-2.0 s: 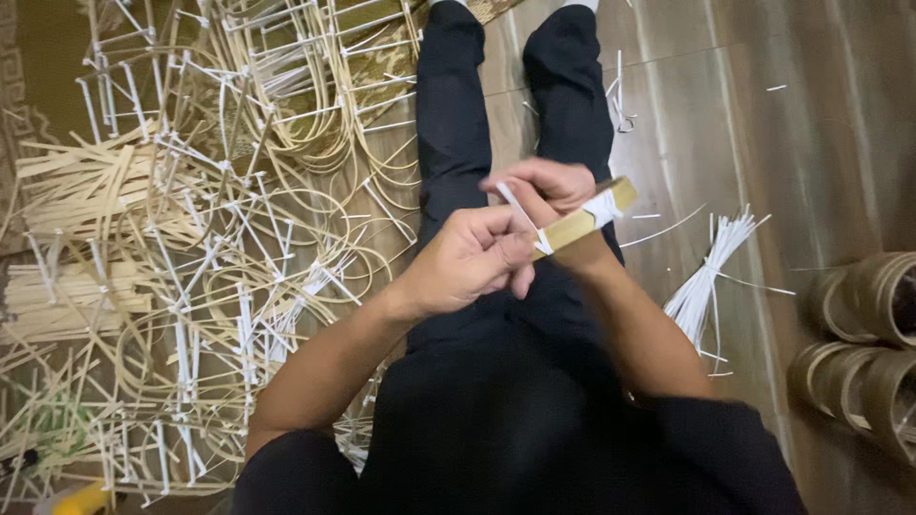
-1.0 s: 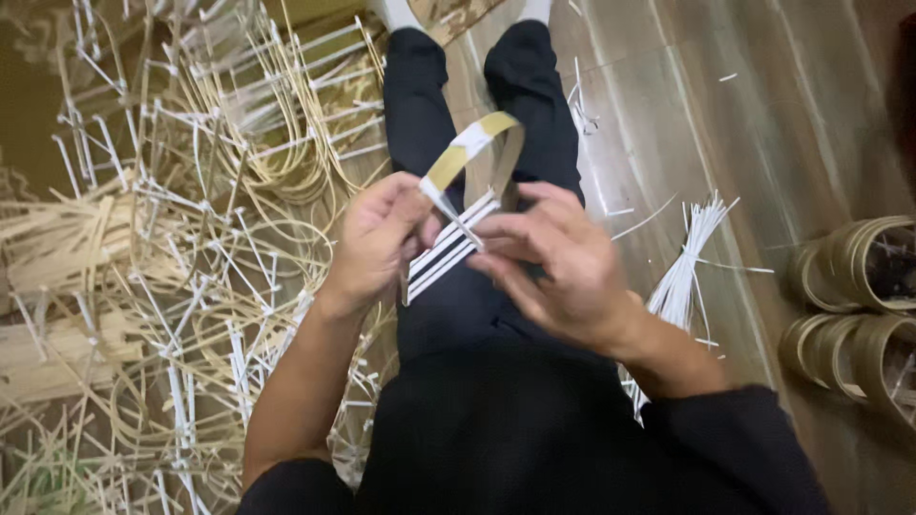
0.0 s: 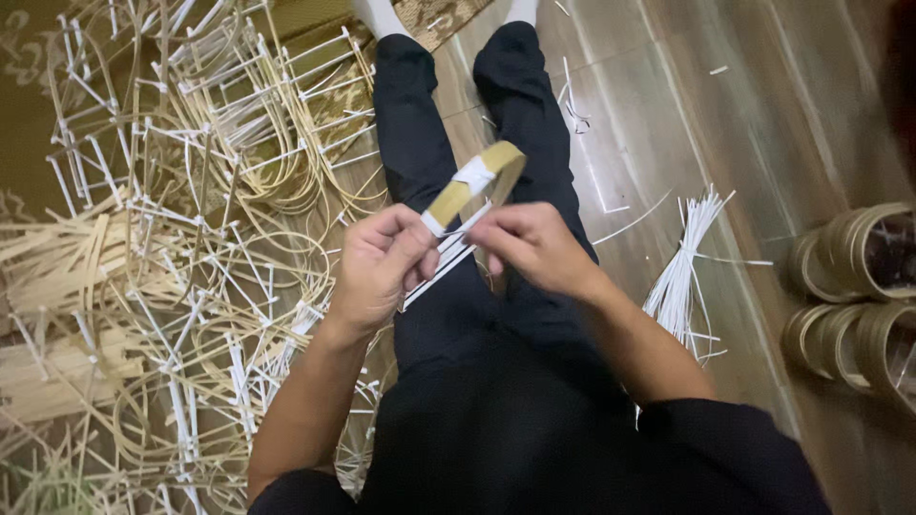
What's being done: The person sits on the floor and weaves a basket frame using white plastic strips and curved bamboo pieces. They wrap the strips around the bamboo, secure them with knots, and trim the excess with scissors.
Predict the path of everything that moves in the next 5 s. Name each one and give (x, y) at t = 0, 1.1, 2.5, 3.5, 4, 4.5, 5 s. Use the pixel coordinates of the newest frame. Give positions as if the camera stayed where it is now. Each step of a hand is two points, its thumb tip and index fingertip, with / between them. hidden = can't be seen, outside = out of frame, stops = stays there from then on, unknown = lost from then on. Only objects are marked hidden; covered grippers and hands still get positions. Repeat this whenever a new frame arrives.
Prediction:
curved bamboo frame with white crossbars: (464, 200) (483, 177) (490, 206) (474, 174) (444, 187) (429, 186) (390, 213)
white plastic strip: (458, 233) (438, 257) (437, 223) (445, 223) (434, 225) (414, 225) (306, 192)
left hand: (427, 225)/(435, 237) (448, 232)/(458, 232) (452, 245)/(461, 257) (437, 227)/(456, 221) (408, 210)/(418, 229) (395, 222)/(396, 215) (307, 197)/(293, 186)
right hand: (475, 231)/(463, 235) (464, 255)/(449, 245) (423, 207)/(423, 203) (455, 250)/(452, 209) (452, 240)/(457, 211) (436, 233)/(445, 192) (440, 256)/(448, 235)

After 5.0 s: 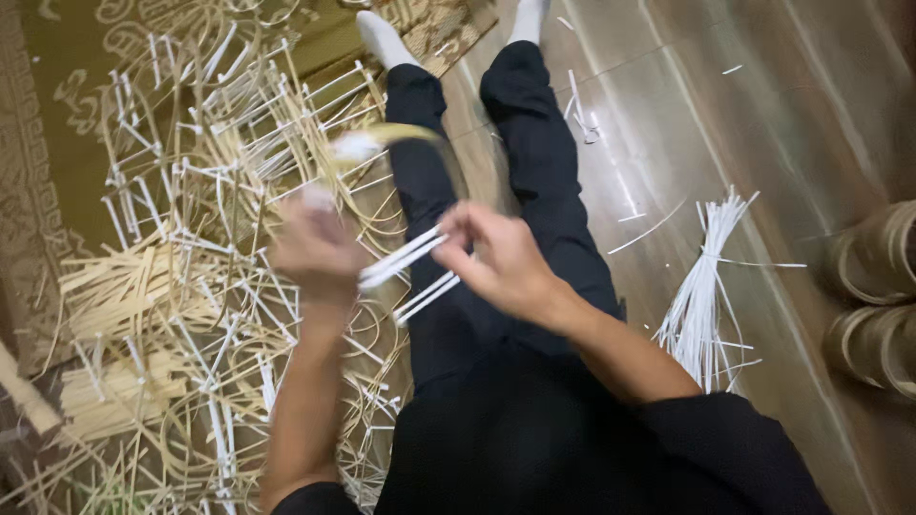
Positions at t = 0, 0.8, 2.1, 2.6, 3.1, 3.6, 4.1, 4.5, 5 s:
curved bamboo frame with white crossbars: (394, 215) (408, 361) (407, 368) (404, 371) (401, 376) (399, 378) stops
white plastic strip: (318, 199) (482, 248) (478, 254) (474, 256) (473, 259) (468, 262) (468, 265) stops
left hand: (318, 203)/(306, 193) (468, 242)/(471, 223) (475, 263)/(472, 256) (471, 266)/(470, 251) (468, 273)/(468, 257) (466, 268)/(466, 253) (466, 281)/(464, 269) stops
right hand: (441, 253)/(448, 232) (483, 236)/(475, 227) (485, 254)/(479, 247) (481, 258)/(472, 248) (479, 259)/(472, 251) (473, 264)/(466, 253) stops

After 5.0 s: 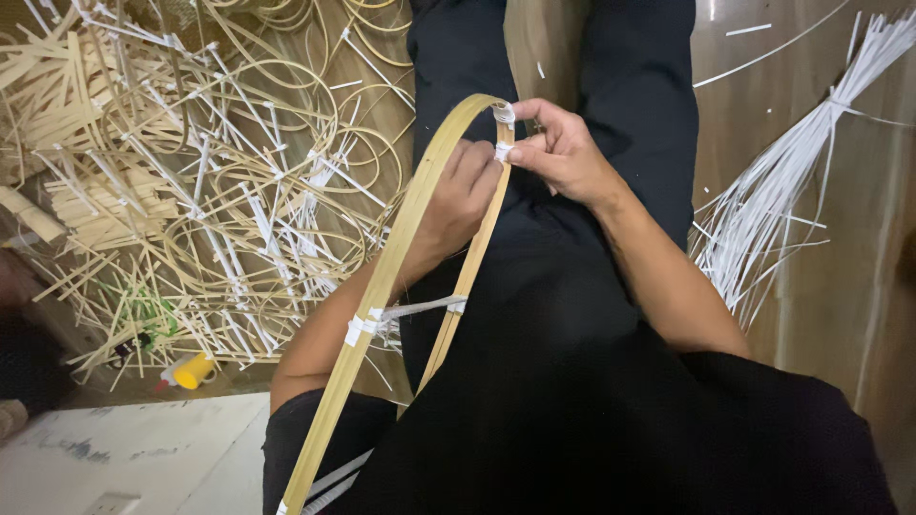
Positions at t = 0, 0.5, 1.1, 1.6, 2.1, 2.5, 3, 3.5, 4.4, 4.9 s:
curved bamboo frame with white crossbars: (401, 305) (401, 306) (409, 303) (414, 306) (412, 307) (416, 303) (428, 299) (434, 309) (353, 266) (363, 226)
white plastic strip: (502, 152) (500, 151) (507, 143) (507, 149) (504, 152) (496, 140) (514, 153) (511, 152) (423, 92) (399, 94)
left hand: (497, 177)/(497, 155) (496, 179)/(496, 159) (502, 131)/(498, 113) (493, 133)/(493, 122) (488, 133)/(487, 118) (484, 125)/(475, 113) (507, 139)/(503, 133) (489, 120)/(490, 120) (425, 137)/(440, 129) unknown
right hand: (510, 148)/(505, 122) (510, 150)/(506, 125) (510, 148)/(508, 122) (512, 147)/(510, 121) (511, 150)/(512, 126) (508, 143)/(513, 119) (497, 163)/(495, 92) (495, 163)/(489, 104) (631, 109)/(655, 45) (720, 200)/(721, 200)

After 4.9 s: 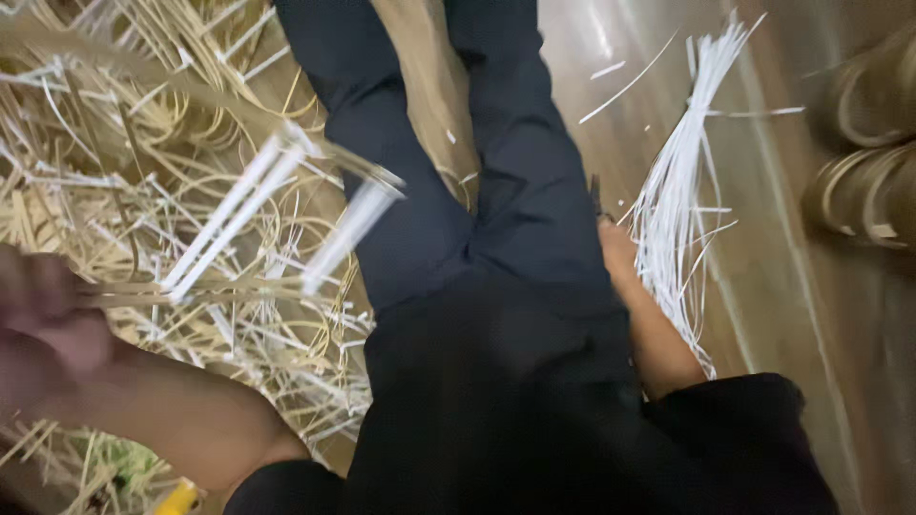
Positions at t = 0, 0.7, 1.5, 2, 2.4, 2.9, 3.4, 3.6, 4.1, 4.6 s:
curved bamboo frame with white crossbars: (283, 317) (255, 185) (285, 207) (266, 194) (279, 193) (274, 205) (331, 163) (329, 143) (317, 231) (351, 274)
white plastic strip: (290, 200) (188, 217) (259, 238) (241, 238) (263, 227) (225, 238) hidden hidden hidden hidden
black scissors: (598, 205) (594, 204) (478, 196) (317, 238) (320, 245) (459, 170) (416, 94) (407, 107) (406, 266) (311, 307)
right hand: (603, 216)/(606, 216) (576, 220)/(589, 218) (476, 184)/(490, 160) (372, 219)/(339, 181) (374, 215)/(374, 192) (413, 163)/(417, 152) (374, 195)/(394, 164) (359, 181)/(380, 158) (373, 208)/(399, 191) (361, 205)/(379, 198)

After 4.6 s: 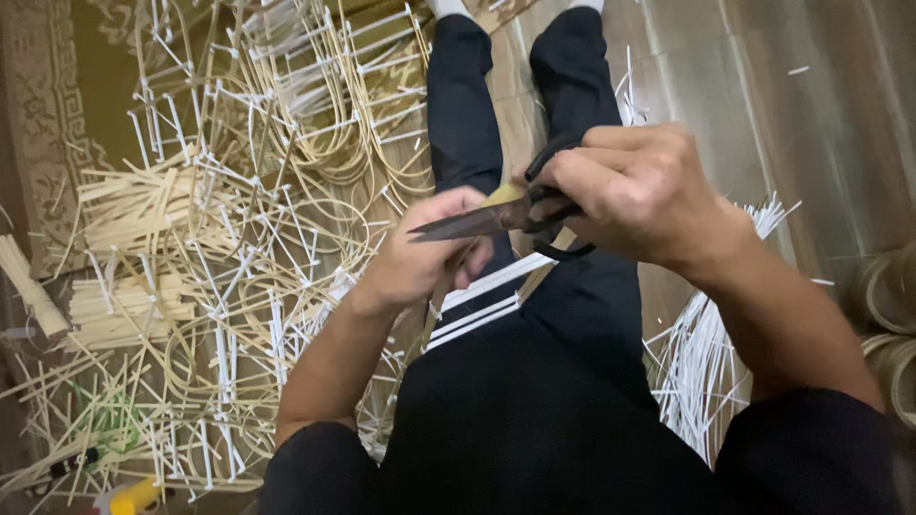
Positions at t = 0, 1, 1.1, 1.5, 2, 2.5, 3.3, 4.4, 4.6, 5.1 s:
curved bamboo frame with white crossbars: (494, 243) (507, 212) (511, 212) (502, 215) (489, 205) (481, 204) (473, 212) (540, 194) (534, 193) (554, 213)
black scissors: (515, 215) (652, 329) (649, 347) (640, 350) (642, 335) (642, 335) (642, 335) hidden hidden hidden
white plastic strip: hidden hidden hidden hidden hidden hidden (683, 370) (549, 265) (564, 261) (551, 269)
left hand: (479, 213)/(493, 232) (435, 195)/(446, 223) (435, 199)/(448, 226) (419, 200)/(440, 213) (395, 197)/(425, 218) (389, 196)/(416, 219) (391, 218)/(411, 228) (489, 225)/(493, 240) (475, 230)/(486, 241) (510, 246)/(504, 261)
right hand: (537, 186)/(556, 182) (644, 346)/(658, 343) (639, 354)/(648, 356) (631, 356)/(631, 362) (713, 366)/(716, 365) (672, 362)/(676, 356) (687, 351)/(689, 351) (608, 287)/(610, 291) (612, 286)/(616, 294) (560, 284)/(557, 280)

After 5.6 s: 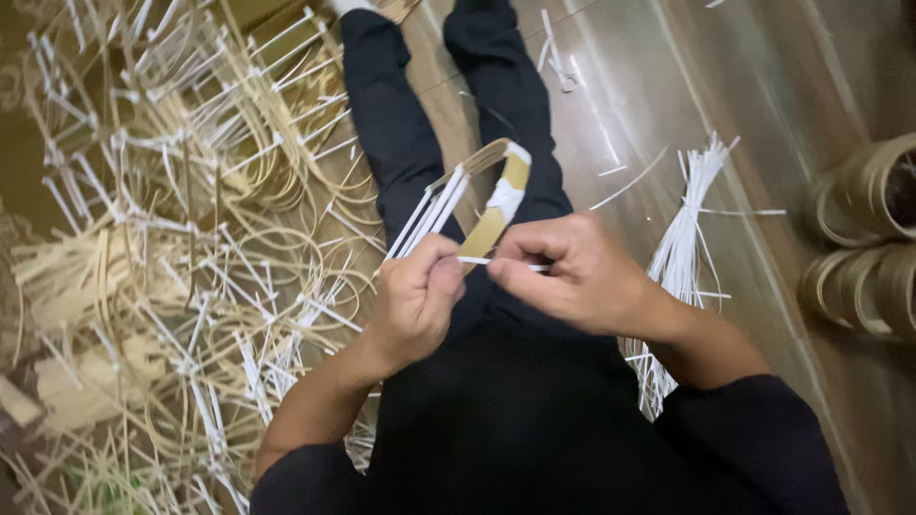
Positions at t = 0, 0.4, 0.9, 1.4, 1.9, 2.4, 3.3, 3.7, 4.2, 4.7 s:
curved bamboo frame with white crossbars: (484, 215) (491, 215) (492, 217) (490, 215) (492, 207) (556, 255) (446, 216) (437, 151) (469, 147) (311, 119)
white plastic strip: (484, 262) (496, 262) (492, 256) (487, 256) (479, 256) (482, 231) (470, 216) (446, 248) (423, 242) (367, 134)
left hand: (457, 257)/(463, 264) (469, 259)/(470, 271) (467, 255)/(469, 266) (461, 249)/(463, 263) (450, 247)/(457, 274) (499, 280)/(506, 312) (510, 267)/(514, 265) (405, 156)/(415, 179) (429, 183)/(437, 204) (302, 143)/(320, 162)
right hand: (497, 269)/(511, 281) (511, 269)/(526, 283) (509, 263)/(525, 280) (504, 265)/(522, 279) (498, 262)/(494, 267) (470, 201)/(455, 202) (464, 237)/(450, 208) (473, 240)/(478, 203) (492, 213)/(499, 199) (652, 282)/(648, 236)

